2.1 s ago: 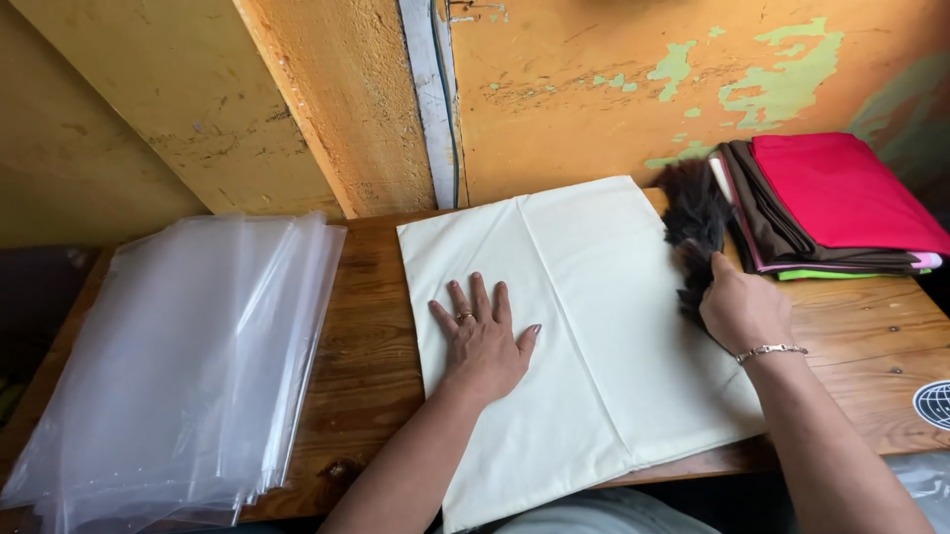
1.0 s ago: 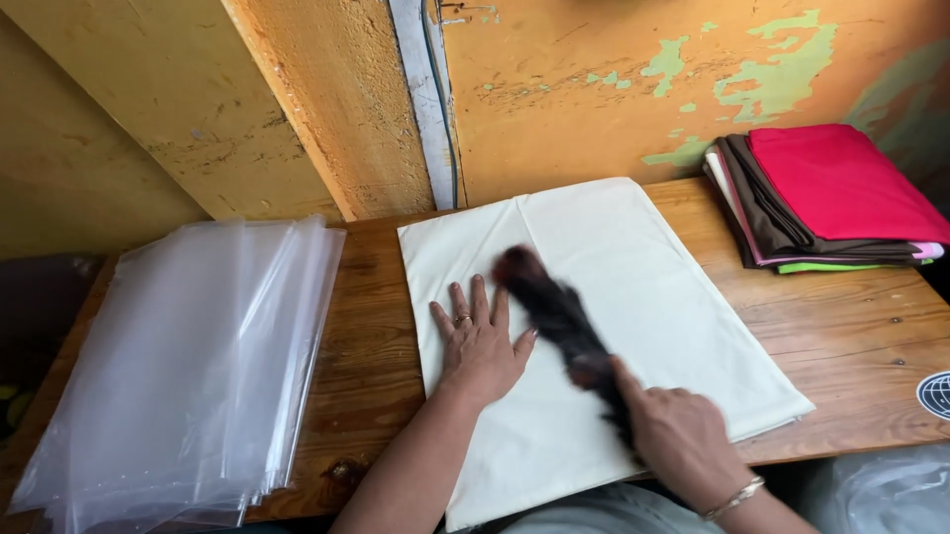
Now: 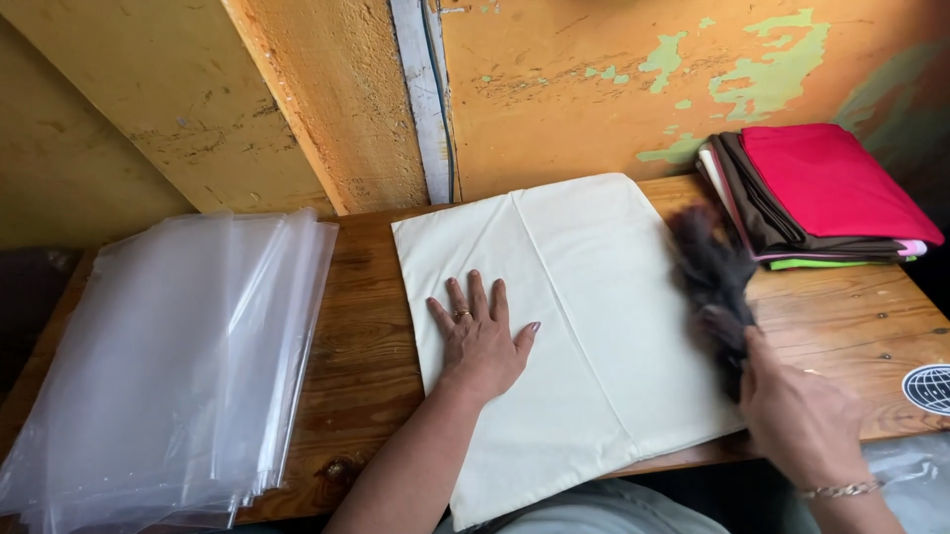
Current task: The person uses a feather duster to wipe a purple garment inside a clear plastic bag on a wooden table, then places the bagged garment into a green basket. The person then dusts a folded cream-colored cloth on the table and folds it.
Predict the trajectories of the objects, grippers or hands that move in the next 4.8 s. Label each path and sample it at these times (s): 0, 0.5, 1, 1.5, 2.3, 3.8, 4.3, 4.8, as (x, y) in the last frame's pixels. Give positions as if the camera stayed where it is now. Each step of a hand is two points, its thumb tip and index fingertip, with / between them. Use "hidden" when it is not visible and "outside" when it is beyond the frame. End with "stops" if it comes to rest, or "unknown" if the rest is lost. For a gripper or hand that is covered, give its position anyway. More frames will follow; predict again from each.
black feather duster: (718, 304) (659, 240) (478, 290) (648, 267) (628, 347) (808, 312) (756, 293) (759, 301)
cream-colored cloth: (572, 337) (572, 337) (572, 337) (572, 337) (572, 337) (522, 307) (535, 318) (532, 319)
left hand: (533, 322)/(497, 281) (534, 322)/(486, 274) (502, 303)/(456, 251) (529, 300)/(490, 260) (575, 340)/(542, 299) (597, 381)/(594, 371) (612, 444)/(623, 417) (655, 407)/(640, 379)
right hand: (745, 372)/(749, 337) (710, 280)/(705, 273) (532, 318)/(507, 293) (680, 312)/(674, 285) (701, 424)/(687, 377) (856, 395)/(864, 363) (816, 342)/(802, 310) (673, 331)/(661, 325)

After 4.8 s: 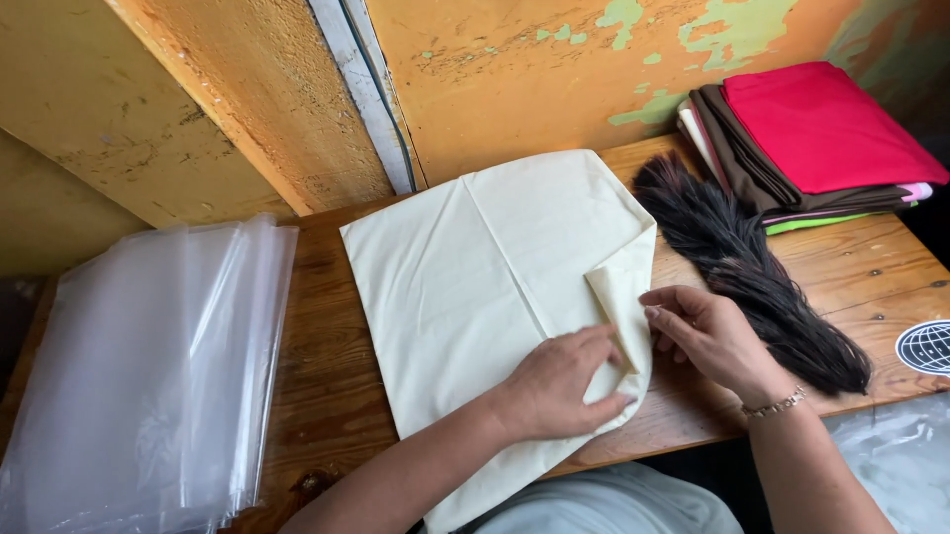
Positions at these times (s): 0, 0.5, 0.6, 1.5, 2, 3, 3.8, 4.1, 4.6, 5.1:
cream-colored cloth: (502, 311) (499, 307) (497, 309) (494, 310) (495, 310) (491, 310) (473, 302) (480, 295) (484, 293) (490, 275)
left hand: (629, 399)/(615, 369) (622, 300)/(606, 268) (607, 300)/(604, 267) (600, 288)/(597, 268) (607, 294)/(601, 268) (567, 250)/(561, 257) (610, 326)/(571, 334) (599, 254)/(584, 265) (627, 306)/(570, 334) (562, 362)/(558, 333)
right hand: (651, 313)/(640, 306) (621, 300)/(629, 283) (618, 289)/(628, 268) (597, 306)/(603, 299) (601, 284)/(604, 282) (599, 308)/(594, 311) (599, 351)/(597, 342) (566, 397)/(578, 405) (551, 406)/(551, 392) (573, 360)/(578, 357)

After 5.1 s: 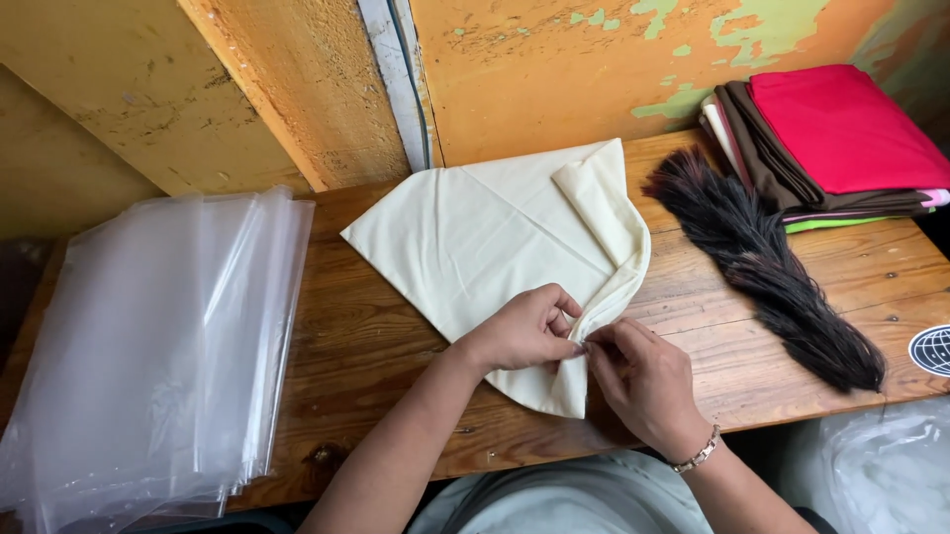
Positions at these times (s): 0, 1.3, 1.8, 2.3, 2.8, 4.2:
cream-colored cloth: (512, 260) (522, 237) (520, 256) (538, 269) (542, 245) (540, 231)
left hand: (582, 350)/(578, 321) (514, 255)/(513, 257) (545, 283)/(562, 286) (480, 232)/(457, 261) (454, 223)/(443, 252) (539, 246)/(500, 227)
right hand: (593, 349)/(598, 345) (562, 391)/(586, 384) (600, 271)/(610, 238) (625, 262)/(611, 241) (702, 203)/(683, 169) (585, 275)/(580, 278)

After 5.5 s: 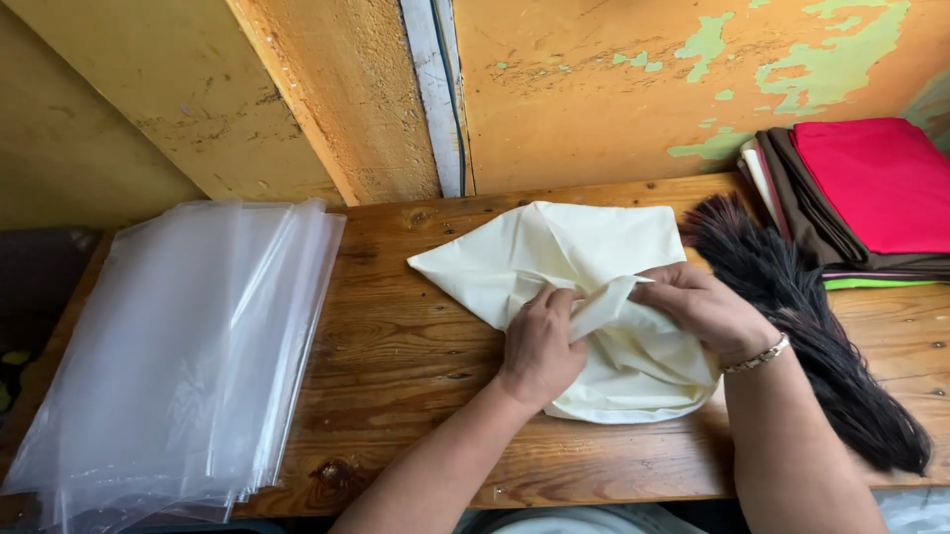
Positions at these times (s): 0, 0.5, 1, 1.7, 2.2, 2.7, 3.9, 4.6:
cream-colored cloth: (586, 304) (575, 301) (569, 294) (571, 276) (574, 279) (558, 287) (579, 281) (590, 274)
left hand: (577, 334)/(580, 297) (548, 305)/(559, 304) (607, 352)/(573, 277) (539, 303)/(542, 273) (555, 302)/(568, 306) (508, 279)/(519, 268) (500, 275)/(493, 274) (548, 332)/(552, 298)
right hand: (626, 290)/(633, 317) (600, 338)/(607, 285) (622, 308)/(613, 281) (588, 313)/(611, 314) (546, 353)/(562, 306) (629, 319)/(655, 260) (709, 231)/(714, 265) (705, 240)/(700, 233)

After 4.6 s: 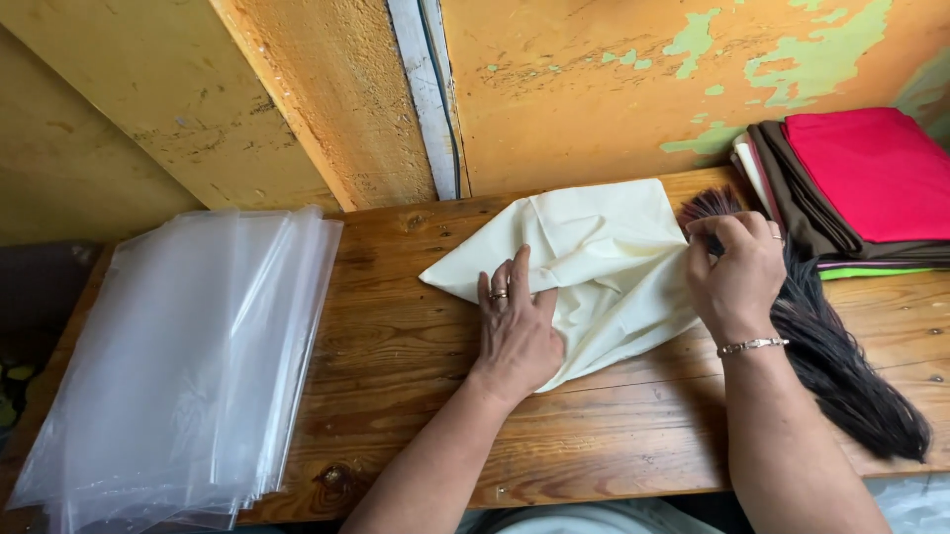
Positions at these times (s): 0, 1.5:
cream-colored cloth: (586, 274) (601, 289)
left hand: (545, 332)/(548, 299) (542, 356)/(584, 290)
right hand: (700, 238)/(695, 232) (591, 299)/(601, 251)

